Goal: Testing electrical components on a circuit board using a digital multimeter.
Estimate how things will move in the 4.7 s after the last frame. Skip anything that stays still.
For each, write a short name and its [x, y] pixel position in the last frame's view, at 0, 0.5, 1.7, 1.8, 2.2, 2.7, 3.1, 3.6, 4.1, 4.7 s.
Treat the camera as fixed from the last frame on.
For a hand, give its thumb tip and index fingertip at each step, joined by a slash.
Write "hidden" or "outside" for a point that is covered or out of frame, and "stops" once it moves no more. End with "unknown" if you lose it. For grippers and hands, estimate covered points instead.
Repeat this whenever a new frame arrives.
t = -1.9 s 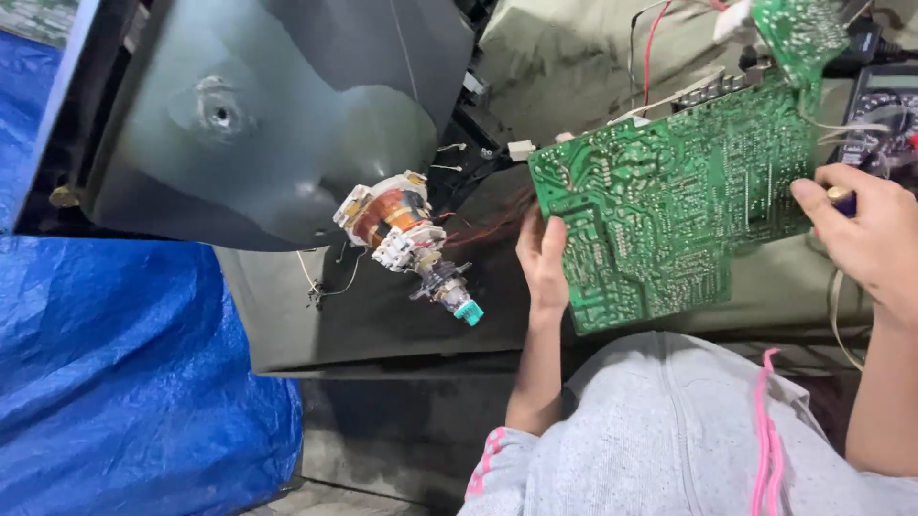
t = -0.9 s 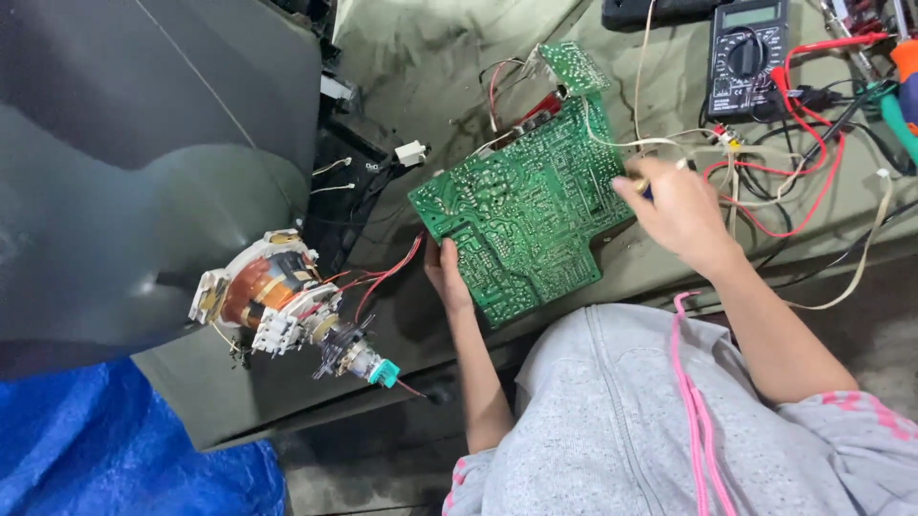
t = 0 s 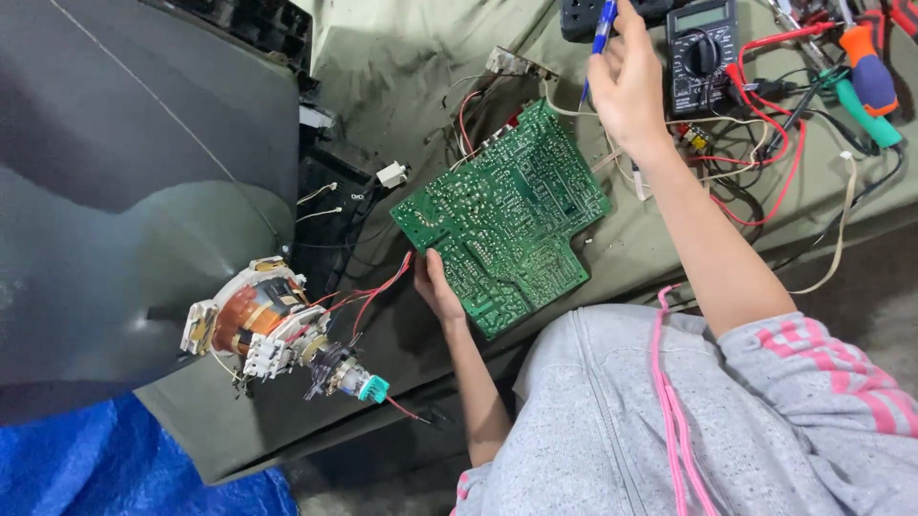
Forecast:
blue screwdriver: [600, 43] [561, 80] stops
black digital multimeter: [703, 57] [703, 57] [703, 57] [703, 57] [703, 57] [703, 57] [696, 141] [626, 114] [623, 131] [623, 131]
black test probe: hidden hidden hidden hidden hidden hidden [858, 355] [750, 224] stops
white ribbon cable: [610, 158] [610, 158] [610, 158] [610, 158] [610, 158] [610, 158] [610, 158] [610, 158] [590, 201] [589, 205]
left hand: [430, 254]/[427, 240] [428, 254]/[428, 239] [418, 268]/[407, 274] [418, 271]/[406, 276] [425, 331]/[413, 319] [554, 356]/[549, 327] [713, 292]/[745, 278] [712, 321]/[725, 288] [626, 266]/[636, 249] [654, 287]/[651, 264]
right hand: [597, 55]/outside [768, 45]/[756, 26] unknown

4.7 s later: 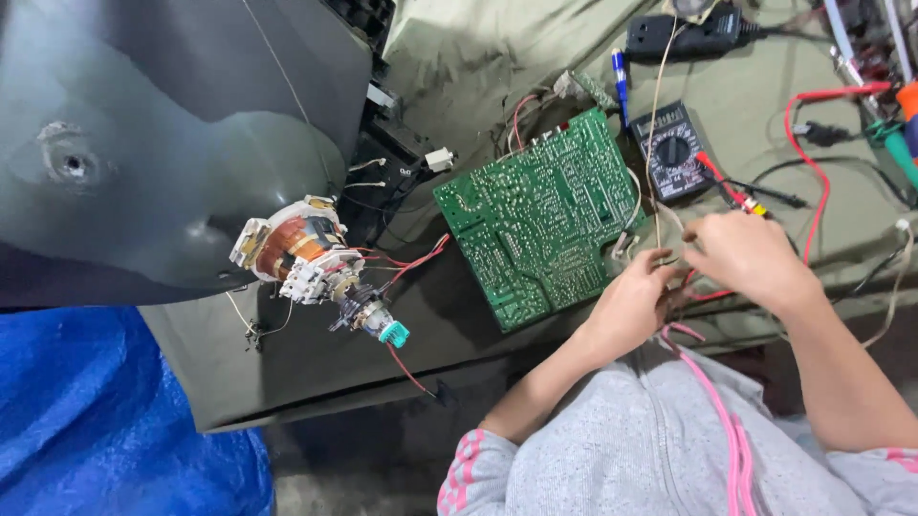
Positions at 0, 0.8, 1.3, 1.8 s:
white ribbon cable: [631, 208] [633, 217] [656, 229] [672, 229]
left hand: [684, 292]/[684, 271] [642, 288]/[635, 258] [637, 269]/[639, 259] [654, 278]/[652, 276]
right hand: [694, 244]/[699, 242] [675, 281]/[696, 238] [669, 288]/[678, 284] [726, 288]/[738, 272]

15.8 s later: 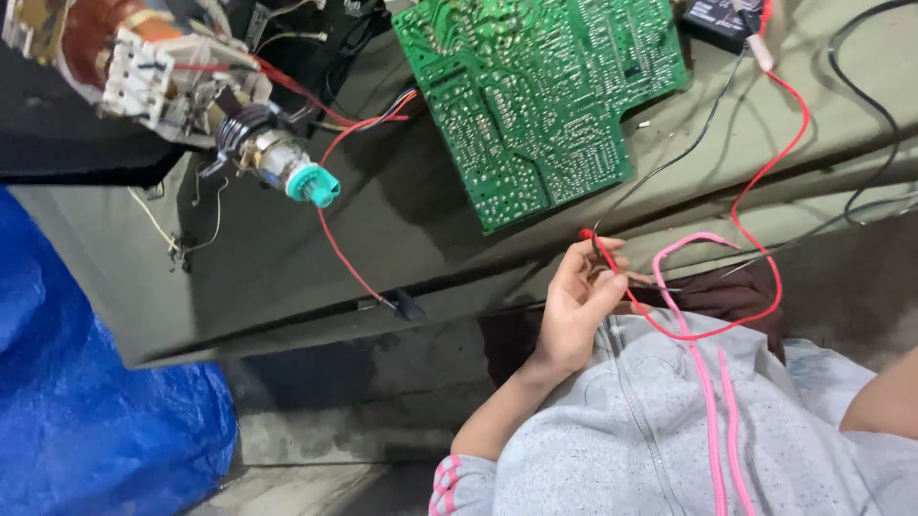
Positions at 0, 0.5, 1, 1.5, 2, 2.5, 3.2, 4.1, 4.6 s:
red test probe: [605, 258] [653, 267] [519, 226] [469, 236] [520, 231] [513, 272] [529, 205] [552, 206] [549, 204]
black test probe: [631, 280] [687, 204] [739, 133] [641, 115] [637, 134] [637, 134] [640, 172] stops
left hand: [627, 277]/[620, 238] [604, 300]/[640, 297] [524, 264]/[503, 293] [493, 262]/[483, 282] [475, 255]/[511, 274] [469, 266]/[487, 257] [543, 222]/[550, 211] [579, 209]/[554, 194] [575, 205]/[552, 190]

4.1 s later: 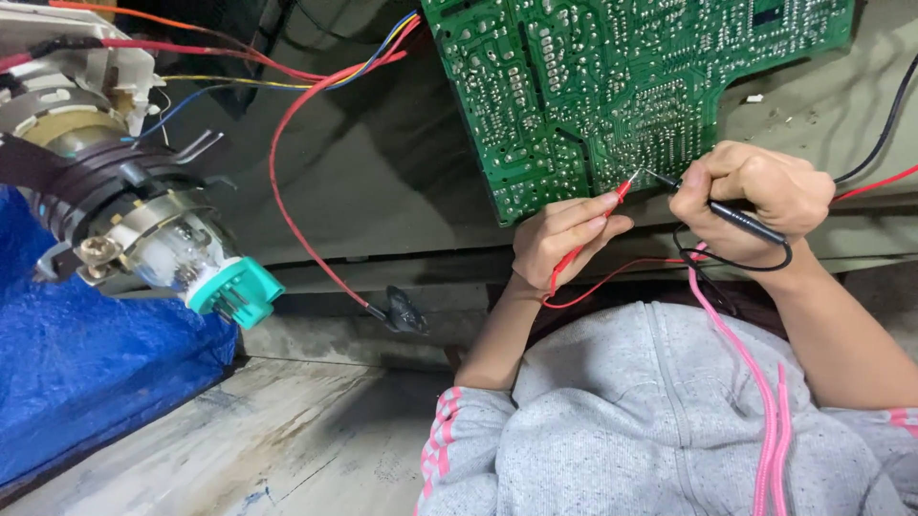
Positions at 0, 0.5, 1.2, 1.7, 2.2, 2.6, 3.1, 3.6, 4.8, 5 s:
red test probe: [594, 225] [592, 226] [592, 223] [591, 222] [591, 220] [591, 218] [603, 216] [615, 218] stops
black test probe: [721, 211] [720, 210] [714, 211] [706, 211] [701, 213] [701, 213] [710, 216] [762, 218] outside outside
left hand: [628, 228]/[601, 217] [625, 227]/[600, 216] [619, 225]/[591, 218] [618, 223]/[590, 216] [619, 222]/[591, 215] [619, 220]/[592, 212] [626, 208]/[605, 216] [641, 200]/[617, 217] [632, 217]/[614, 221] [630, 217]/[616, 221]
right hand: [692, 160]/[732, 197] [691, 156]/[728, 195] [688, 157]/[724, 200] [686, 159]/[721, 207] [682, 164]/[719, 212] [683, 164]/[720, 212] [688, 169]/[714, 217] [735, 158]/[759, 214] outside outside

